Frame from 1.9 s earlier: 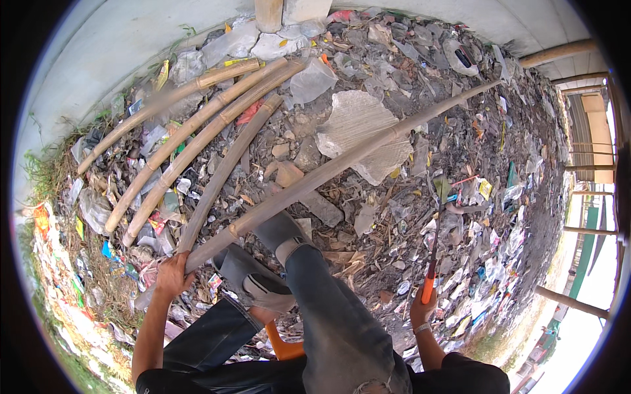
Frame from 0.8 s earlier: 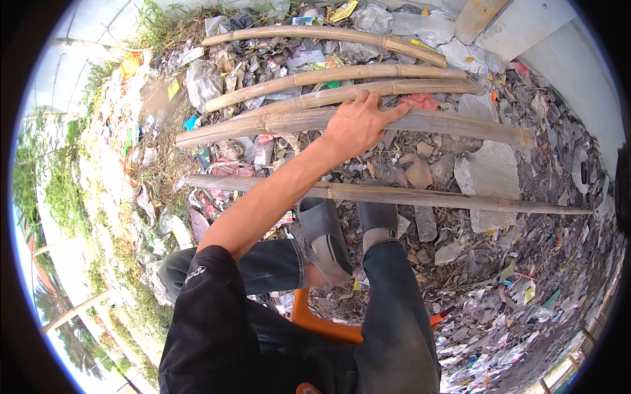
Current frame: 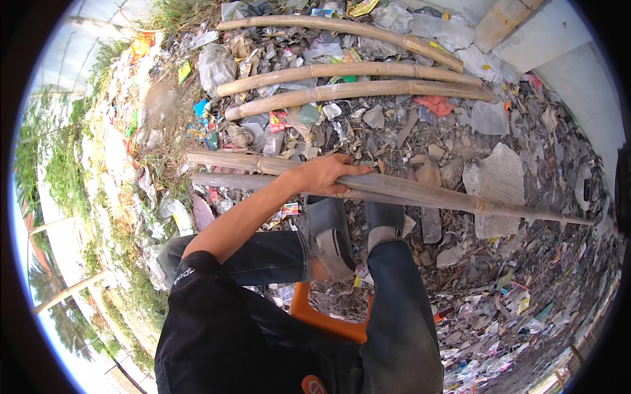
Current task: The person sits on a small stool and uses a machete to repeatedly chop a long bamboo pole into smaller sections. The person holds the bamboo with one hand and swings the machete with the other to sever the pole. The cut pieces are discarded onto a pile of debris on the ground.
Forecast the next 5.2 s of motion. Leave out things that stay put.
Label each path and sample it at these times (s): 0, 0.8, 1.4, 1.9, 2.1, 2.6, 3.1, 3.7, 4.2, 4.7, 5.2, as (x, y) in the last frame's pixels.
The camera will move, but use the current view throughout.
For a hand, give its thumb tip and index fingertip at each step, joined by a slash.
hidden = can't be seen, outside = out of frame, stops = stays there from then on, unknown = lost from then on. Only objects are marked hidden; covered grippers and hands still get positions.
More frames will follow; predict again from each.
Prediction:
hand saw with orange handle: (437, 318) (486, 306) (522, 293) (485, 259) (486, 259) (485, 257) (482, 256) (438, 249) (439, 252) (432, 271) (432, 256)
long bamboo pole: (439, 200) (439, 200) (439, 200) (439, 200) (439, 200) (439, 200) (449, 199) (424, 179) (428, 177) (430, 178) (433, 180)
short weathered bamboo section: (335, 177) (335, 185) (359, 186) (363, 182) (354, 164) (344, 101) (349, 94) stops
left hand: (343, 190)/(372, 167) (353, 198)/(379, 171) (345, 196)/(370, 169) (342, 195)/(368, 168) (338, 181)/(362, 153) (354, 114)/(369, 93) (428, 213)/(436, 188) (412, 190)/(398, 170) (413, 188)/(400, 169) (399, 178)/(394, 172) (399, 178)/(396, 175)
right hand: (449, 313)/(456, 309) (452, 317)/(459, 311) (491, 335)/(498, 327) (477, 320)/(474, 318) (477, 323)/(473, 321) (476, 317)/(473, 315) (471, 320)/(468, 319) (428, 302)/(428, 301) (426, 305)/(426, 306) (418, 320)/(419, 320) (417, 301)/(418, 303)

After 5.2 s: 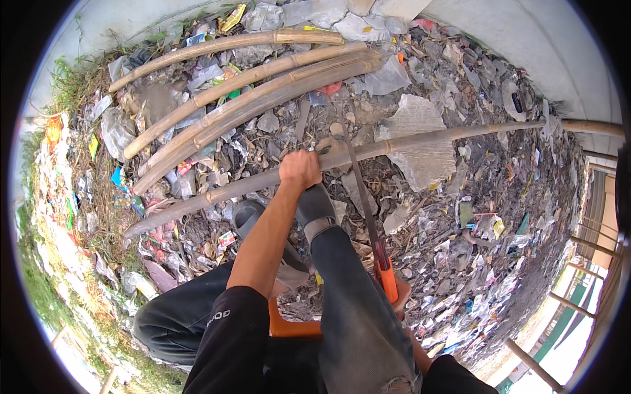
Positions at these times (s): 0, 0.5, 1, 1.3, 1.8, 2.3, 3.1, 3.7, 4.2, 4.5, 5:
hand saw with orange handle: (373, 229) (367, 200) (361, 161) (377, 267) (373, 240) (365, 233) (367, 231) (381, 243) (369, 208) (381, 252) (377, 221)
long bamboo pole: (355, 154) (353, 153) (358, 153) (355, 152) (353, 152) (345, 142) (347, 145) (355, 149) stops
left hand: (312, 169)/(309, 167) (308, 171)/(305, 167) (313, 169)/(309, 165) (310, 168)/(304, 164) (307, 168)/(302, 164) (305, 161)/(296, 152) (307, 160)/(301, 155) (310, 163)/(304, 159) stops
right hand: (378, 276)/(381, 277) (373, 254)/(375, 256) (367, 208)/(367, 207) (377, 291)/(379, 291) (374, 286)/(374, 286) (365, 297)/(371, 281) (371, 285)/(377, 280) (383, 293)/(386, 297) (373, 257)/(376, 265) (382, 304)/(384, 306) (384, 275)/(383, 273)

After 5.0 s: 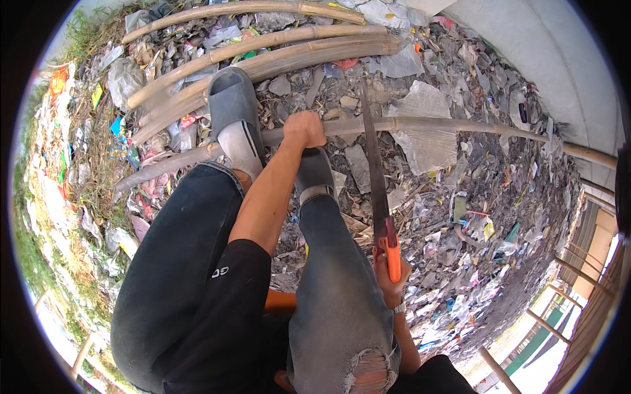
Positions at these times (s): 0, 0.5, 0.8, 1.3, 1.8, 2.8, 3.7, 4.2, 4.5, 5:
hand saw with orange handle: (380, 197) (372, 168) (371, 202) (383, 217) (372, 207) (358, 197) (372, 153) (374, 170) (370, 167) (354, 191)
long bamboo pole: (364, 124) (365, 124) (361, 125) (369, 122) (366, 123) (362, 122) (366, 130) (363, 127) (366, 125) (363, 109)
right hand: (379, 252)/(378, 251) (370, 224)/(369, 220) (370, 250)/(370, 243) (378, 260)/(375, 261) (371, 257)/(370, 259) (349, 254)/(352, 258) (368, 198)/(368, 202) (367, 225)/(370, 233) (362, 215)/(363, 222) (348, 244)/(350, 247)

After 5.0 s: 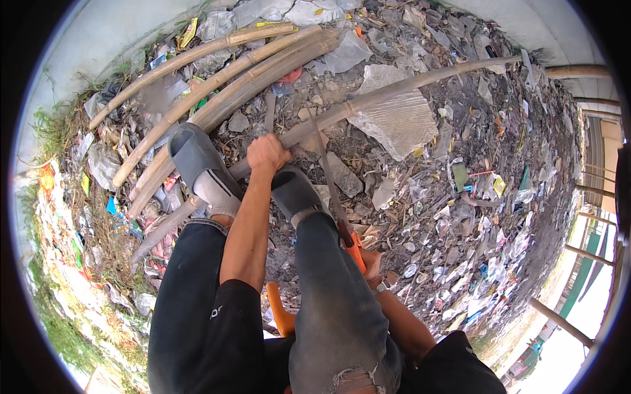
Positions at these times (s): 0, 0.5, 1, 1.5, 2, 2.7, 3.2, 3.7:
hand saw with orange handle: (337, 205) (377, 189) (412, 168) (365, 191) (363, 190) (363, 181) (369, 186) (357, 207)
long bamboo pole: (319, 121) (324, 126) (330, 140) (327, 139) (319, 127) (343, 140) (332, 144) (335, 144)
left hand: (283, 156)/(274, 152) (281, 155)/(274, 152) (290, 168)/(280, 159) (291, 169)/(277, 159) (310, 144)/(298, 131) (319, 163)/(308, 146) (301, 169)/(288, 158) (303, 167)/(293, 161)
right hand: (348, 257)/(351, 260) (421, 259)/(429, 261) (427, 249)/(433, 252) (376, 253)/(382, 249) (374, 253)/(380, 253) (373, 251)/(376, 247) (379, 249)/(380, 246) (370, 265)/(374, 267)

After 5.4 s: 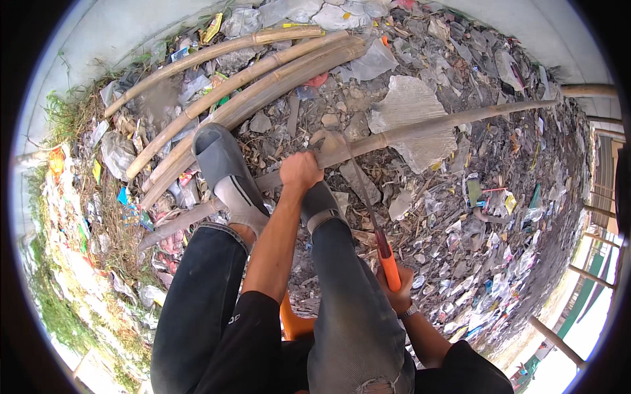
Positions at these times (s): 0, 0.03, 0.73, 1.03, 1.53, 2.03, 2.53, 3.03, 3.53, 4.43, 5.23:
hand saw with orange handle: (375, 222) (377, 234) (379, 239) (376, 224) (381, 237) (375, 223) (375, 229) (386, 224) (454, 197) (382, 224) (379, 188)
right hand: (379, 267)/(383, 270) (382, 280)/(386, 282) (381, 283)/(384, 287) (380, 271)/(383, 275) (387, 284)/(389, 287) (377, 266)/(381, 267) (377, 275)/(381, 277) (398, 279)/(399, 278) (437, 298)/(431, 293) (387, 279)/(392, 282) (391, 232)/(395, 228)

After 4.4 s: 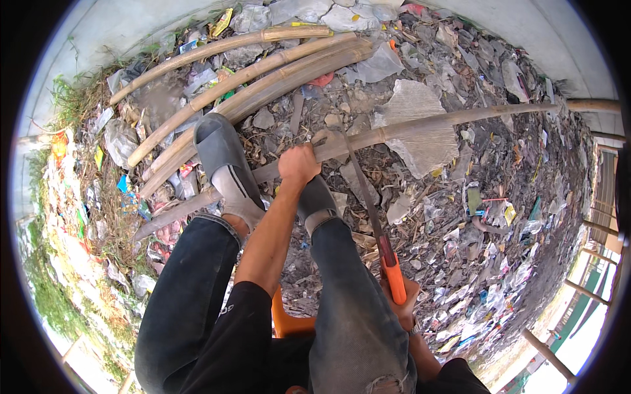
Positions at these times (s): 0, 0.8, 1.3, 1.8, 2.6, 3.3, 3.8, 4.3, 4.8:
hand saw with orange handle: (378, 227) (375, 189) (495, 123) (385, 191) (362, 193) (378, 224) (367, 185) (356, 168) (360, 168)
right hand: (381, 282)/(385, 285) (385, 234)/(390, 231) (488, 259)/(496, 254) (394, 259)/(399, 259) (372, 254)/(376, 251) (382, 280)/(386, 284) (374, 232)/(375, 237) (363, 212)/(367, 218) (365, 212)/(370, 220)

